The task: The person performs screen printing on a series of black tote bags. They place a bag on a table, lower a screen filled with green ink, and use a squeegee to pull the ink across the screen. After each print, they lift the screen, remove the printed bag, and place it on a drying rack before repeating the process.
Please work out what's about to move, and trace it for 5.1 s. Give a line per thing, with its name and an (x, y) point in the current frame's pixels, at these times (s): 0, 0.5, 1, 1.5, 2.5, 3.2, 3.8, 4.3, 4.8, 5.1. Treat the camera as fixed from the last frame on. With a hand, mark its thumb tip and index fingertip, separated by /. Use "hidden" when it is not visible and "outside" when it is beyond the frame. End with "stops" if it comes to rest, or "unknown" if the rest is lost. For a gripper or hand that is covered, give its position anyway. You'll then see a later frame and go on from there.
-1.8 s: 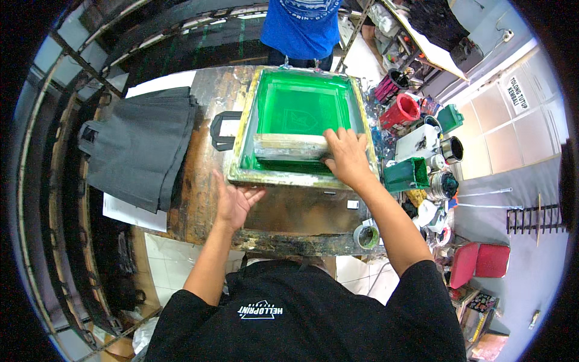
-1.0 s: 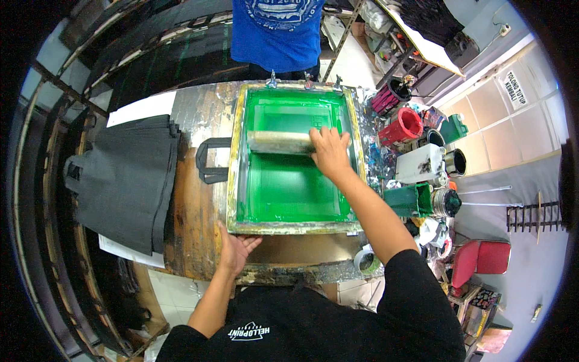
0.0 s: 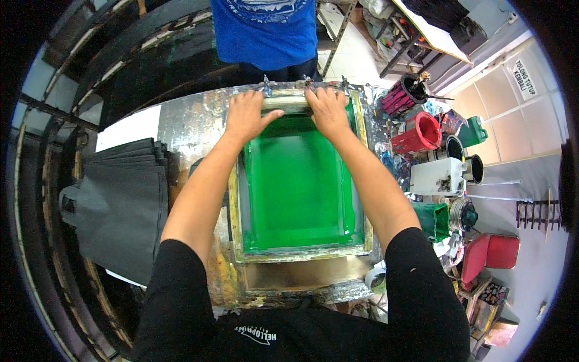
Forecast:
wooden squeegee: (287, 103) (296, 113) (298, 193) (299, 230) (309, 186) (301, 92) (295, 90) (278, 114) (299, 85) (299, 71)
screen printing frame with green ink: (299, 176) (299, 176) (299, 176) (299, 176) (313, 181) (306, 126) (305, 119) (284, 128) (297, 107) (297, 97)
black tote bag: (208, 183) (208, 183) (208, 183) (208, 183) (208, 183) (296, 192) (163, 196) hidden hidden hidden
left hand: (279, 112)/(258, 97) (280, 117)/(256, 109) (280, 203)/(258, 197) (280, 243)/(259, 231) (205, 218)/(178, 192) (226, 200)/(220, 198) (81, 212)/(78, 215) outside unknown
right hand: (315, 108)/(308, 93) (327, 119)/(328, 107) (338, 190)/(333, 183) (334, 230)/(331, 217) (347, 198)/(375, 164) (364, 106)/(400, 86) (355, 107)/(396, 91) (342, 125)/(378, 100) (359, 101)/(387, 75) (369, 89)/(395, 67)

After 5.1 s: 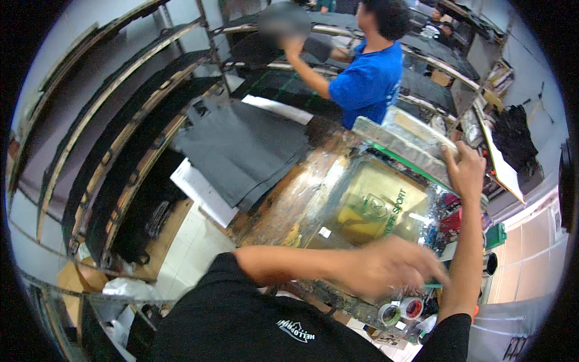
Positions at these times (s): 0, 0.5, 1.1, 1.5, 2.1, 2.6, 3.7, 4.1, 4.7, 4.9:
wooden squeegee: (422, 134) (423, 135) (420, 136) (419, 137) (419, 138) (421, 135) (419, 138) (422, 134) (420, 141) (410, 158)
screen printing frame with green ink: (409, 152) (410, 156) (407, 158) (407, 159) (404, 162) (409, 158) (410, 158) (412, 156) (407, 162) (399, 182)
black tote bag: (242, 152) (241, 145) (238, 141) (242, 140) (352, 200) (356, 195) (379, 209) (382, 211) (322, 172) (322, 172)
left hand: (408, 275)/(427, 274) (265, 189)/(255, 179) (262, 184)/(256, 182) (272, 171)/(266, 173) (362, 248)/(364, 225) (353, 257)/(360, 229) (367, 275)/(374, 247) (367, 281)/(375, 252) (371, 260)/(372, 237) (336, 181)/(351, 180)
right hand: (443, 148)/(455, 148) (438, 147)/(451, 153) (438, 148)/(449, 153) (435, 146)/(447, 149) (437, 148)/(449, 151) (443, 148)/(456, 154) (435, 144)/(449, 147) (437, 148)/(451, 150) (436, 151)/(448, 155) (427, 173)/(441, 170)

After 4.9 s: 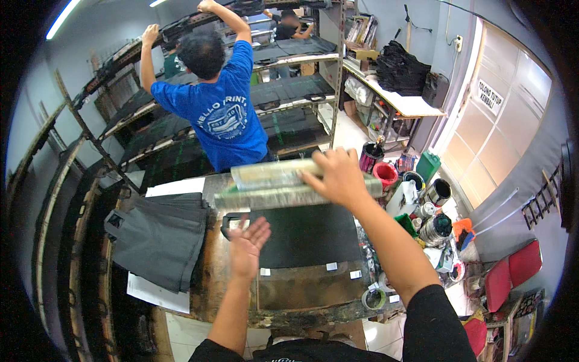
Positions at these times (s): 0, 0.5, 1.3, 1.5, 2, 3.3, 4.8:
wooden squeegee: (280, 174) (295, 241) (296, 244) (291, 215) (291, 175) (290, 182) (294, 264)
screen printing frame with green ink: (294, 195) (302, 215) (301, 219) (301, 225) (304, 229) (300, 222) (300, 222)
left hand: (232, 233)/(251, 221) (236, 266)/(257, 270) (238, 266)/(259, 269) (237, 270)/(260, 274) (241, 275)/(266, 289) (284, 186)/(273, 180) (284, 278)/(268, 257)
right hand: (303, 176)/(318, 162) (310, 250)/(304, 229) (314, 250)/(310, 234) (308, 221)/(304, 203) (304, 179)/(303, 162) (309, 189)/(304, 175) (322, 264)/(315, 254)

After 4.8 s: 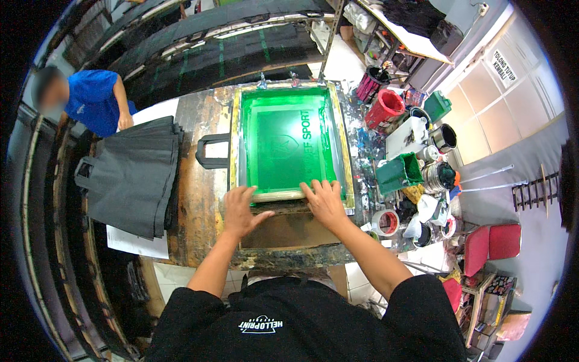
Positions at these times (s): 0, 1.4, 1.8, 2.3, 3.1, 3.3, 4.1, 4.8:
wooden squeegee: (280, 195) (266, 73) (260, 69) (261, 74) (262, 75) (263, 74) (260, 70) (265, 66)
screen printing frame with green ink: (288, 147) (286, 107) (278, 99) (277, 106) (282, 100) (285, 101) (279, 99) (284, 97)
black tote bag: (213, 151) (290, 161) (282, 152) (172, 149) (124, 84) (124, 84) (124, 84) hidden
black tote bag: (129, 179) (129, 179) (129, 179) (129, 179) (132, 184) (132, 181) (191, 168) (286, 150)
left hand: (269, 212)/(250, 188) (248, 197)/(226, 191) (225, 161)/(216, 158) (115, 165)/(109, 162) (152, 218)/(142, 207) (153, 222)/(141, 208) (246, 189)/(242, 179) (314, 212)/(305, 175)
right hand: (312, 197)/(305, 185) (288, 72)/(315, 63) (282, 67)/(308, 59) (284, 72)/(313, 65) (287, 74)/(313, 66) (287, 73)/(315, 66) (287, 69)/(314, 61) (283, 65)/(315, 56)

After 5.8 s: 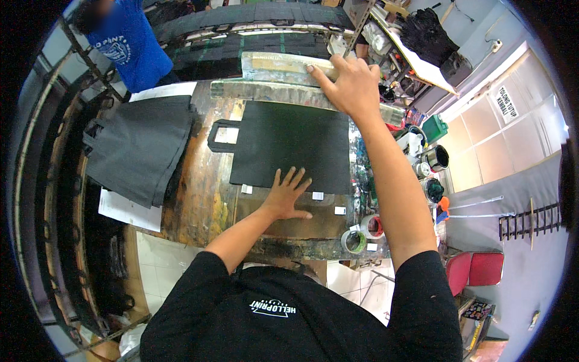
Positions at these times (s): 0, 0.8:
wooden squeegee: (291, 68) (293, 159)
screen printing frame with green ink: (300, 93) (293, 138)
black tote bag: (291, 147) (224, 136)
left hand: (310, 215)/(307, 176) (220, 183)/(245, 188)
right hand: (310, 71)/(336, 71) (320, 173)/(320, 152)

